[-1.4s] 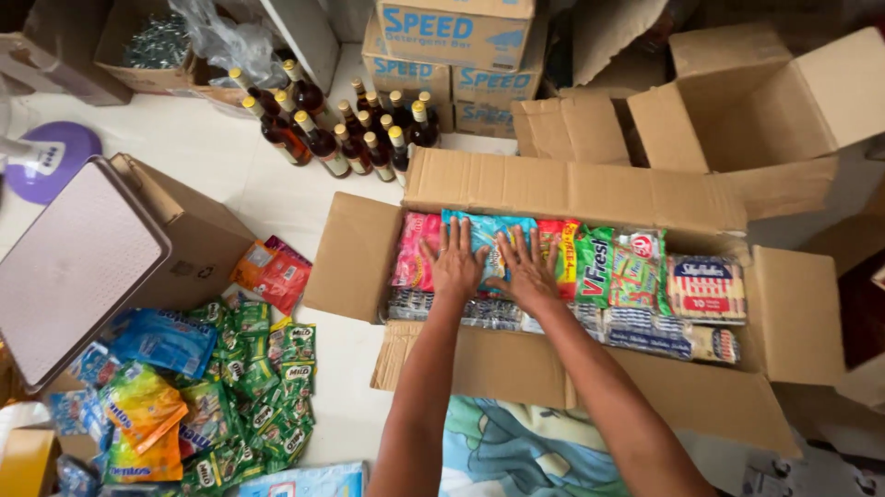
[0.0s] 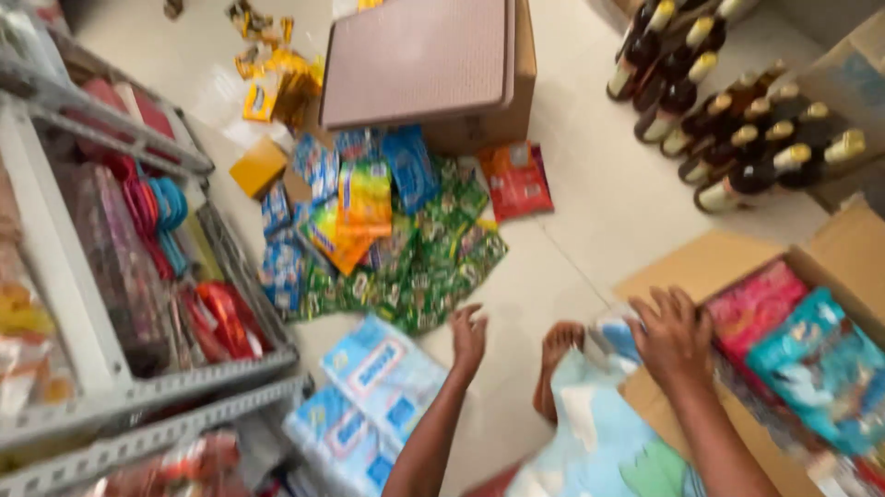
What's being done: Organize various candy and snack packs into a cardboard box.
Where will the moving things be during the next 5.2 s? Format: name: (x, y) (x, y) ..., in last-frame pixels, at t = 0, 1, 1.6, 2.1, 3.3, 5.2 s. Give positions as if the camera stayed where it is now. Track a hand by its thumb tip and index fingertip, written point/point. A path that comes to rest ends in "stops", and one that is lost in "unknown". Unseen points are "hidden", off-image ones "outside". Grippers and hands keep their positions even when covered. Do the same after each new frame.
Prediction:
blue Mentos candy bag: (409, 167) (404, 174) (416, 176) (438, 286) (466, 332) outside
left hand: (485, 318)/(480, 305) (419, 228)/(406, 211) (428, 227)/(422, 219) (469, 321)/(461, 306) (465, 340)/(464, 339) outside
right hand: (629, 320)/(635, 299) (631, 321)/(626, 297) (628, 318)/(622, 295) (635, 314)/(632, 297) (615, 314)/(611, 293) outside

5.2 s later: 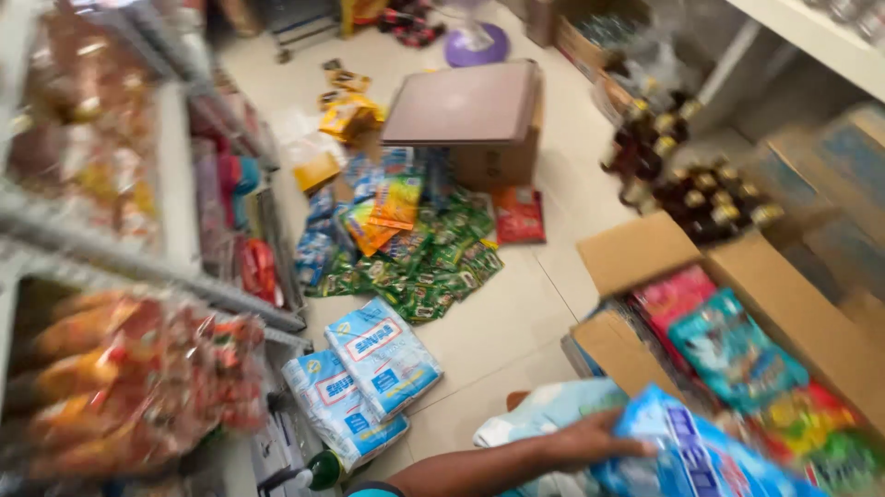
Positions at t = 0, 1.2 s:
blue Mentos candy bag: (696, 454) (672, 444)
left hand: (650, 450)/(649, 427) (651, 422)/(656, 407)
right hand: outside/(746, 452) (698, 466)/(726, 441)

